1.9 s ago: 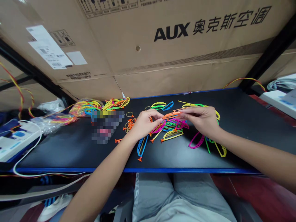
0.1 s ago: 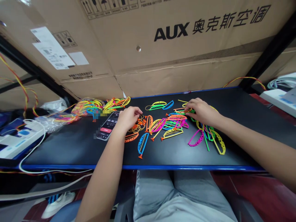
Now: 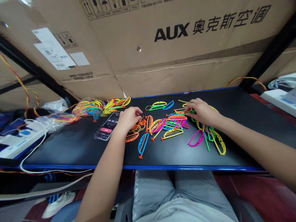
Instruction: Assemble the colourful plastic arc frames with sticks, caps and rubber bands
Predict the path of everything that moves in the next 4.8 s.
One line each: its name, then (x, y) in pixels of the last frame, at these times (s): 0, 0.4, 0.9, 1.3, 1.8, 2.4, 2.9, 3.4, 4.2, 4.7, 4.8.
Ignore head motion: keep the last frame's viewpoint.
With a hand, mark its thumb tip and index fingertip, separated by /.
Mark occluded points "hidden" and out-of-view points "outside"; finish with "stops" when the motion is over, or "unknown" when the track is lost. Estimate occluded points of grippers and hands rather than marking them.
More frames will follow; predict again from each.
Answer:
orange arc frame: (180, 112) (180, 111) (181, 108) (182, 108) (186, 106) (166, 147) (167, 149) (169, 149) (171, 126) (169, 122) (169, 122)
rubber band: hidden hidden (142, 115) (138, 110) (132, 103) (125, 101) (126, 100) (137, 105) (159, 114) hidden hidden
left hand: (139, 118)/(142, 116) (138, 115)/(139, 117) (142, 108)/(139, 104) (138, 102)/(134, 98) (143, 100)/(134, 86) (135, 94)/(130, 89) (135, 94)/(133, 94) (143, 97)/(139, 99) (171, 114)/(163, 111) (168, 111)/(164, 102) (168, 112)/(164, 103)
right hand: (185, 113)/(185, 113) (184, 114)/(184, 113) (185, 114)/(185, 113) (185, 111)/(185, 114) (189, 105)/(185, 109) (173, 149)/(169, 152) (170, 152)/(173, 150) (171, 147)/(172, 145) (177, 126)/(174, 126) (177, 123)/(171, 122) (177, 124)/(171, 123)

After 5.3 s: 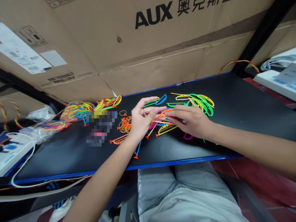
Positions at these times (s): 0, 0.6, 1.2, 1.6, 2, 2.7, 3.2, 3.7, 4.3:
orange arc frame: (162, 118) (165, 116) (166, 120) (166, 121) (166, 122) (165, 123) (175, 125) (170, 124) (165, 122)
rubber band: hidden hidden (159, 118) (156, 119) (155, 119) (154, 125) (165, 128) (170, 126) (166, 123)
left hand: (161, 109)/(158, 99) (170, 121)/(165, 107) (172, 130)/(163, 107) (171, 131)/(159, 105) (170, 132)/(158, 105) (173, 137)/(164, 108) (176, 138)/(172, 112) (175, 133)/(177, 112) (175, 130)/(174, 111)
right hand: (170, 118)/(166, 120) (169, 120)/(167, 120) (174, 122)/(172, 122) (176, 125)/(173, 124) (176, 126)/(172, 124) (182, 127)/(170, 127) (178, 130)/(173, 134) (173, 126)/(174, 131) (171, 123)/(171, 126)

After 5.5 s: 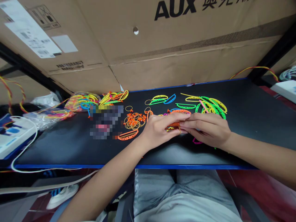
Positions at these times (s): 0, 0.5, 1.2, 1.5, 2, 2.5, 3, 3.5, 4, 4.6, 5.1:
orange arc frame: (175, 125) (172, 123) (176, 112) (177, 112) (178, 112) (175, 114) (174, 116) (183, 98) (176, 105) (176, 107) (177, 104)
left hand: (186, 131)/(191, 119) (179, 126)/(187, 116) (175, 115)/(173, 109) (178, 116)/(174, 110) (177, 115)/(174, 110) (176, 115)/(172, 111) (177, 118)/(177, 115) (139, 94)/(137, 96) (146, 111)/(148, 113) (150, 102)/(150, 104) (168, 104)/(162, 104)
right hand: (183, 127)/(180, 129) (182, 124)/(175, 126) (185, 109)/(185, 112) (185, 111)/(184, 114) (185, 113)/(183, 116) (183, 113)/(177, 117) (177, 119)/(175, 118) (192, 102)/(186, 97) (188, 108)/(181, 104) (187, 108)/(178, 107) (187, 107)/(180, 103)

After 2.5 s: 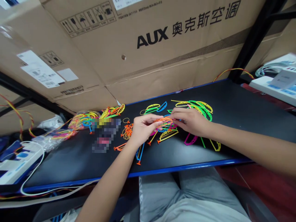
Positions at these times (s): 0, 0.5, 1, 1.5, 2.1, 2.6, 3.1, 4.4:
orange arc frame: (165, 120) (165, 122) (167, 107) (161, 115) (162, 116) (163, 113) stops
left hand: (165, 122)/(163, 118) (167, 124)/(167, 121) (133, 107)/(131, 109) (142, 121)/(144, 123) (143, 113)/(143, 114) (156, 113)/(153, 114) (157, 114)/(154, 113) (157, 114)/(152, 115)
right hand: (172, 119)/(167, 123) (167, 125)/(166, 124) (177, 108)/(171, 105) (175, 114)/(167, 111) stops

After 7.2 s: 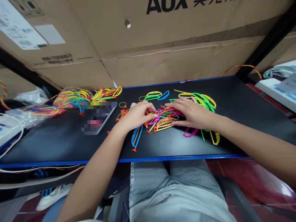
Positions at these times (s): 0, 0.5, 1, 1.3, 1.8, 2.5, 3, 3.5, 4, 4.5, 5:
bunch of colourful arc frames: (170, 114) (170, 114) (172, 113) (173, 112) (173, 109) (172, 113) stops
left hand: (157, 116)/(155, 115) (161, 122)/(159, 111) (156, 115)/(159, 109) (154, 112)/(158, 108) (158, 115)/(159, 113) (155, 115)/(153, 114) (156, 114)/(157, 113) (148, 110)/(146, 106) (129, 101)/(135, 104) (135, 112)/(134, 113) (144, 104)/(143, 108)
right hand: (170, 125)/(163, 107) (172, 124)/(164, 102) (174, 117)/(166, 104) (173, 115)/(168, 109) (174, 110)/(165, 100) (169, 117)/(163, 101) (170, 115)/(165, 103) (184, 94)/(179, 87) (198, 85)/(196, 85) (189, 95)/(187, 98) (182, 104)/(181, 102)

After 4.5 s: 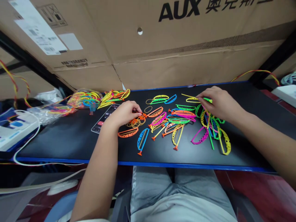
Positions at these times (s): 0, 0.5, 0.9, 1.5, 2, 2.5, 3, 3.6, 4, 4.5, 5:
green arc frame: (185, 107) (185, 107) (184, 106) (190, 100) (185, 103) (181, 107) (181, 107) (182, 105) (183, 107) (182, 107) (195, 90)
small orange cap: hidden hidden hidden hidden (164, 110) (167, 112) (168, 113) (169, 110) (169, 113) (169, 114) (182, 91)
left hand: (142, 114)/(141, 115) (152, 107)/(150, 110) (151, 108)/(149, 110) (151, 110)/(154, 105) (166, 111)/(162, 110) (170, 114)/(166, 111) (171, 115)/(166, 112) (172, 114)/(165, 110) (173, 117)/(166, 113) (174, 117)/(164, 113) (147, 107)/(149, 108)
right hand: (197, 99)/(195, 102) (190, 108)/(188, 106) (189, 108)/(190, 110) (196, 101)/(196, 103) (190, 98)/(192, 103) (186, 103)/(190, 109) (187, 102)/(188, 108) (190, 100)/(189, 104) (190, 101)/(189, 105) (190, 102)/(189, 106) (205, 86)/(204, 87)

